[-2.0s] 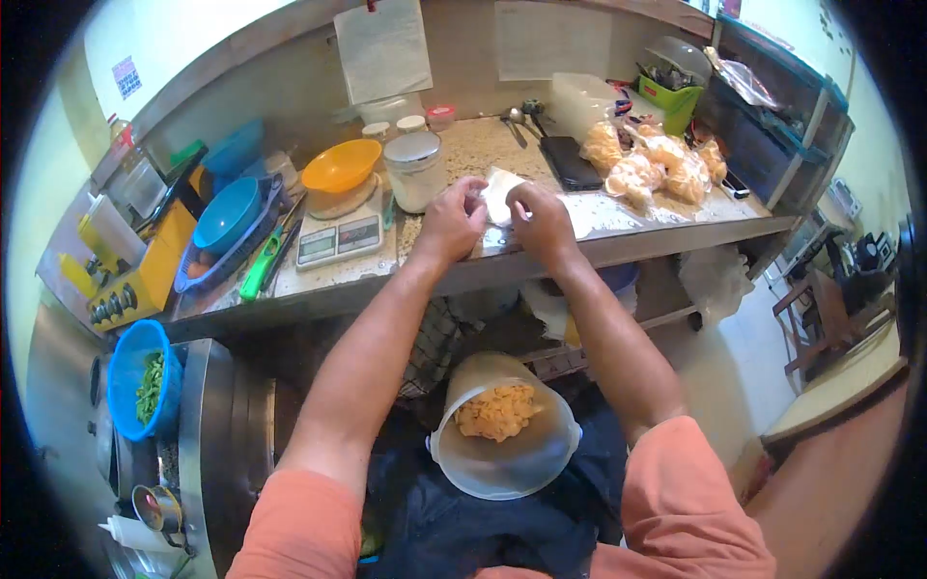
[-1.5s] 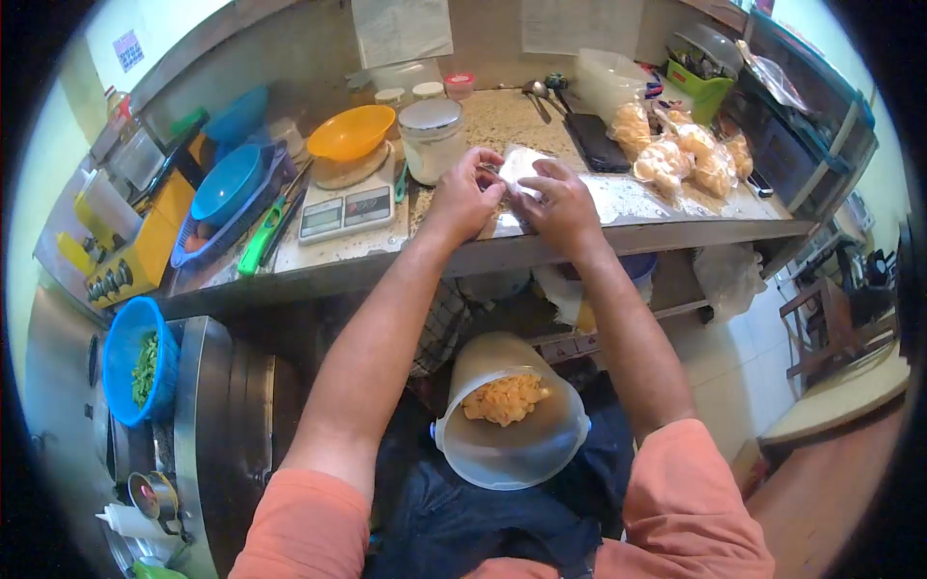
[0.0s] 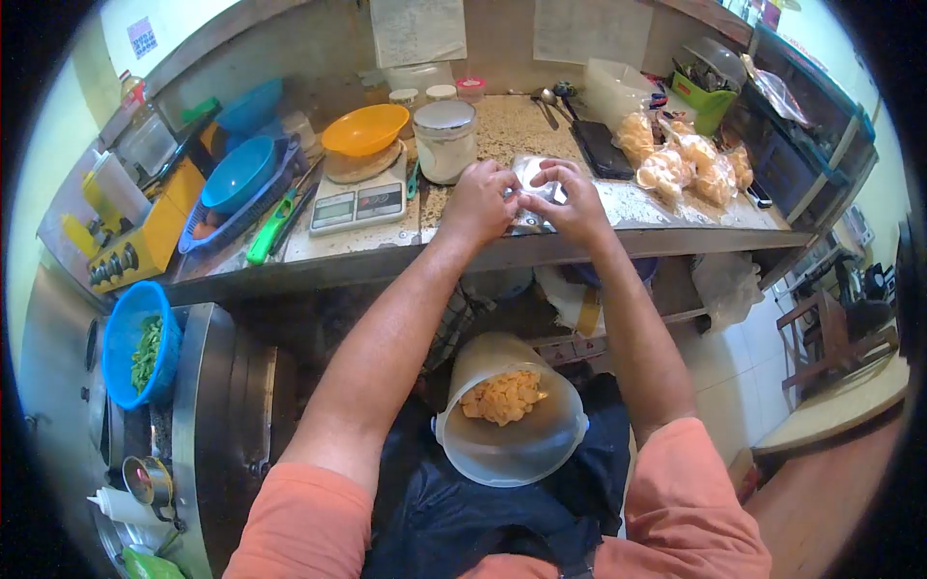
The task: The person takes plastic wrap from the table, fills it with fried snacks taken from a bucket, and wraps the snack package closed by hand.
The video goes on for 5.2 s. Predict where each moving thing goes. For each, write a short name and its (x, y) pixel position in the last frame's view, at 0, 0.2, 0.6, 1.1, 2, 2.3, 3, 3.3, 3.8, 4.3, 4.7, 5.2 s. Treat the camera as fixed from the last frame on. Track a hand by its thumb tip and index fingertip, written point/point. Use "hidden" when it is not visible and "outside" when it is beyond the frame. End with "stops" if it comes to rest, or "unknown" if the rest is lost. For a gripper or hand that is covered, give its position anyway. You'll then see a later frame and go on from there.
stack of clear plastic bags: (536, 178) (534, 175) (530, 180) (530, 175) (493, 136) (528, 166) (543, 174) (541, 184) (541, 184) hidden hidden hidden
clear plastic bag: hidden hidden hidden hidden (555, 153) (566, 174) (682, 221) (585, 392) (499, 458) (504, 460) (522, 453) (487, 438)
left hand: (516, 197)/(514, 189) (523, 196)/(522, 181) (520, 199)/(517, 189) (518, 194)/(514, 185) (487, 156)/(475, 133) (546, 202)/(537, 170) (546, 213)/(544, 190) (553, 345)/(559, 286) (478, 443)/(475, 442) (476, 465)/(483, 456) (487, 480)/(480, 474) (482, 466)/(478, 466)
right hand: (533, 190)/(538, 184) (529, 198)/(531, 185) (531, 202)/(532, 195) (543, 197)/(547, 188) (570, 167)/(586, 154) (573, 156)/(591, 139) (714, 212)/(708, 193) (612, 334)/(605, 343) (497, 462)/(501, 410) (520, 469)/(525, 460) (529, 473)/(537, 466) (488, 487)/(505, 474)

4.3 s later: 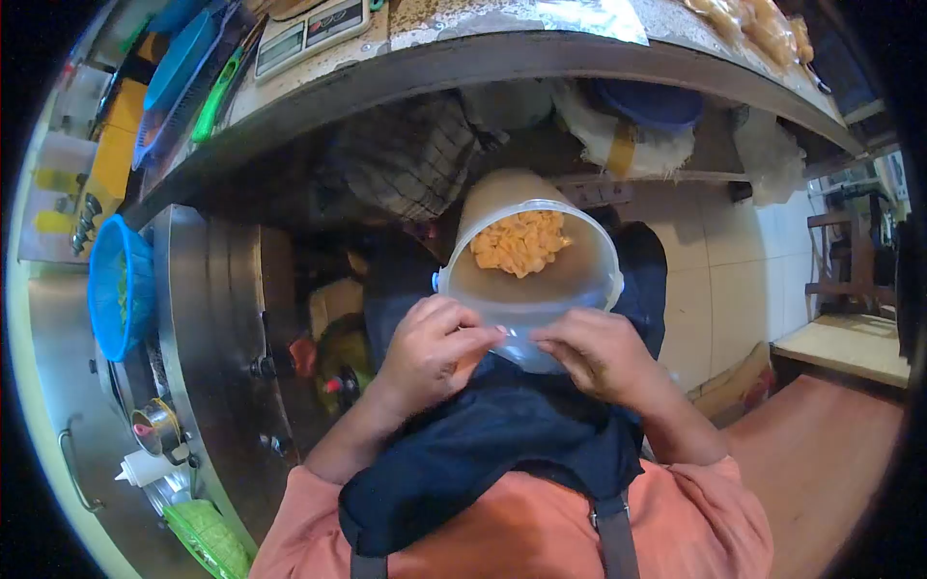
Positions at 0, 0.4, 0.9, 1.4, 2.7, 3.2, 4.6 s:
clear plastic bag: (521, 340) (545, 331) (500, 305) (501, 320) (508, 336) (508, 339) (500, 323)
left hand: (486, 346)/(494, 335) (498, 374)/(489, 365) (494, 344)/(490, 342) (495, 344)/(490, 337) (491, 359)/(493, 345) (502, 367)/(499, 351) (493, 316)/(477, 301)
right hand: (543, 354)/(549, 341) (554, 359)/(564, 351) (502, 374)/(523, 356) (499, 349)/(510, 309) (533, 221)/(534, 209) (532, 228)/(531, 213) (549, 257)/(531, 244)

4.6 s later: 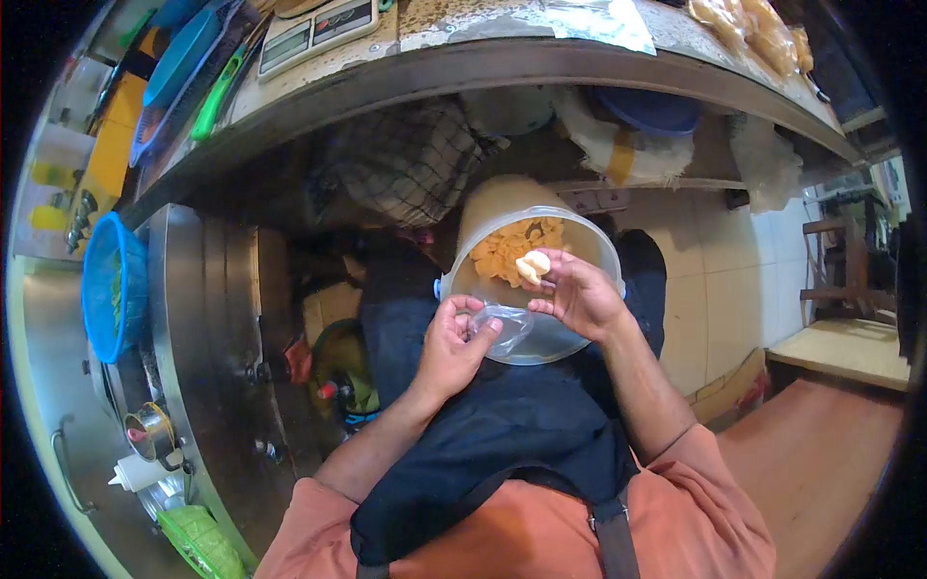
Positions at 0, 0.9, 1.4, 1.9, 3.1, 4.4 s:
clear plastic bag: (503, 330) (507, 333) (490, 328) (496, 324) (510, 290) (509, 296)
handful of fried snack pieces: hidden hidden hidden hidden (548, 290) (529, 299)
left hand: (495, 323)/(479, 308) (498, 326)/(499, 332) (500, 330)/(487, 323) (494, 324)/(485, 309) (511, 305)/(506, 276) (514, 312)/(509, 280)
right hand: (552, 264)/(534, 251) (517, 345)/(524, 312) (512, 287)/(518, 244) (515, 285)/(522, 266) (536, 309)/(531, 280) (529, 314)/(523, 280)

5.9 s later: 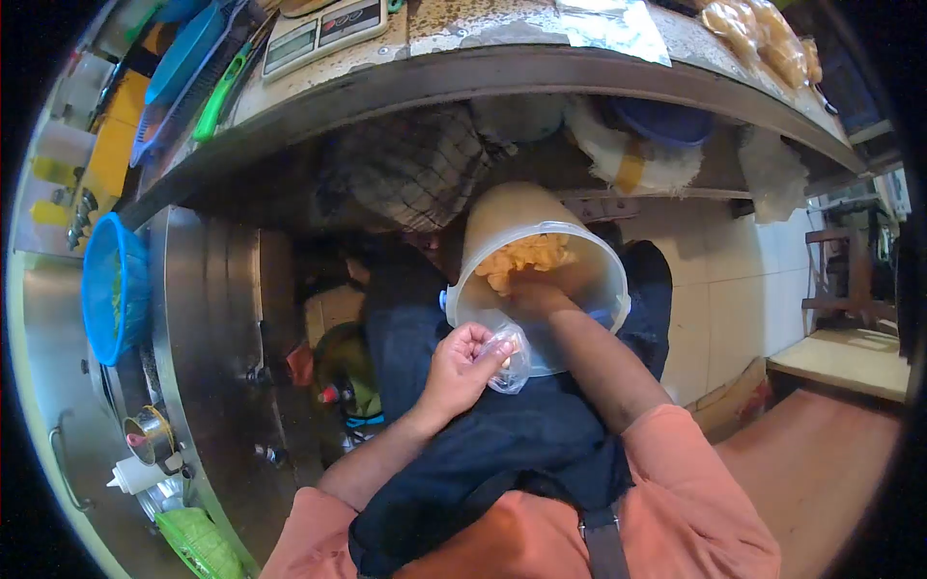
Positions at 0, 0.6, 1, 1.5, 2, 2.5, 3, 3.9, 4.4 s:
clear plastic bag: (505, 358) (523, 323) (518, 308) (516, 303) (511, 299) (519, 304) (508, 309) (510, 315) (505, 318)
handful of fried snack pieces: hidden (564, 287) (556, 314) (547, 310) (551, 294) (564, 302) (538, 311) (559, 312) (539, 317)
left hand: (506, 346)/(497, 341) (520, 333)/(512, 314) (522, 323)/(514, 301) (519, 324)/(511, 312) (517, 314)/(518, 293) (516, 315)/(520, 315) (509, 313)/(521, 309) (513, 325)/(511, 321) (513, 327)/(509, 316)
right hand: (503, 302)/(512, 278) (562, 276)/(558, 265) (558, 300)/(554, 291) (542, 319)/(539, 296) (546, 303)/(546, 282) (551, 310)/(548, 282) (528, 324)/(526, 296) (536, 310)/(537, 299) (530, 308)/(517, 281)

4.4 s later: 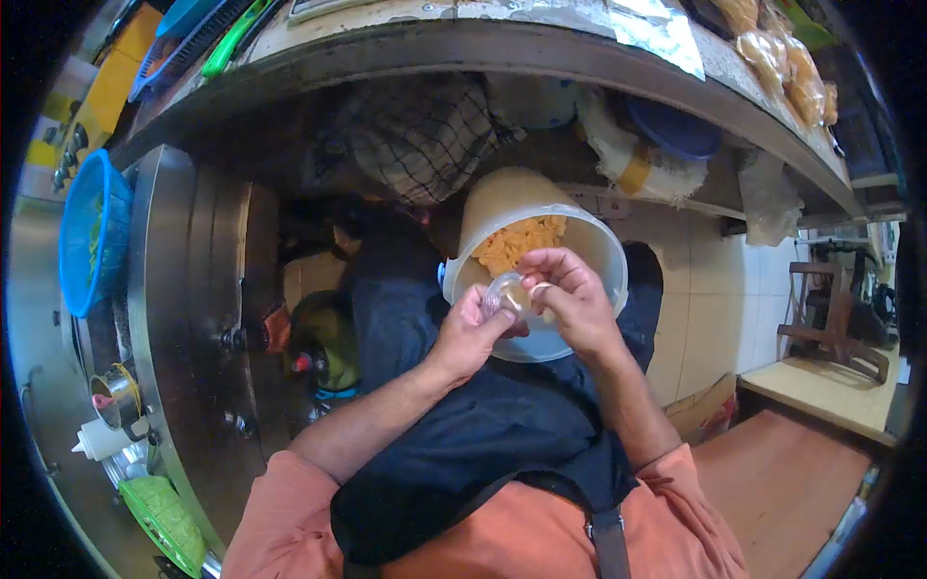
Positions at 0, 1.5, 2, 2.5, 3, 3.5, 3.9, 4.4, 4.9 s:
clear plastic bag: (507, 298) (487, 325) (493, 329) (521, 295) (519, 303) (496, 336) (487, 331) (496, 335) (502, 332)
handful of fried snack pieces: hidden hidden hidden (555, 282) (528, 300) hidden hidden hidden hidden
left hand: (512, 309)/(509, 298) (471, 331)/(457, 335) (476, 318)/(472, 313) (513, 283)/(511, 283) (505, 297)/(501, 285) (479, 338)/(474, 322) (472, 322)/(468, 317) (479, 331)/(477, 320) (486, 326)/(482, 315)
right hand: (535, 291)/(525, 262) (498, 257)/(501, 235) (503, 268)/(510, 264) (562, 278)/(546, 275) (544, 315)/(538, 286) (526, 250)/(523, 240) (503, 264)/(500, 248) (497, 255)/(496, 245) (492, 263)/(493, 249)

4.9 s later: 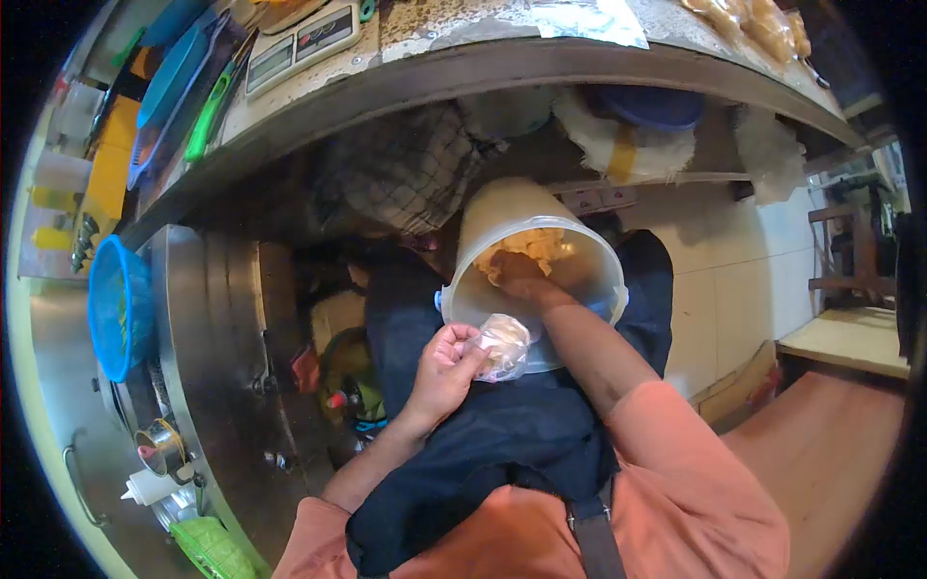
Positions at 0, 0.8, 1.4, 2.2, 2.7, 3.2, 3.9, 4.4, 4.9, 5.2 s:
clear plastic bag: (501, 347) (517, 313) (520, 324) (515, 339) (493, 330) (485, 326) (496, 312) (494, 308) (522, 275) (520, 285)
handful of fried snack pieces: hidden (540, 285) outside hidden hidden hidden hidden hidden hidden hidden
left hand: (484, 344)/(480, 334) (501, 316)/(500, 307) (521, 323)/(507, 305) (509, 338)/(505, 318) (479, 320)/(472, 320) (465, 319)/(460, 316) (477, 319)/(467, 293) (470, 314)/(463, 288) (512, 285)/(505, 245) (471, 228)/(526, 227)
right hand: (497, 279)/(496, 264) (537, 288)/(537, 268) outside (538, 337)/(538, 322) (513, 276)/(505, 247) (528, 281)/(528, 276) (548, 279)/(543, 258) (542, 308)/(539, 276) (521, 207)/(522, 195) (543, 190)/(536, 182)

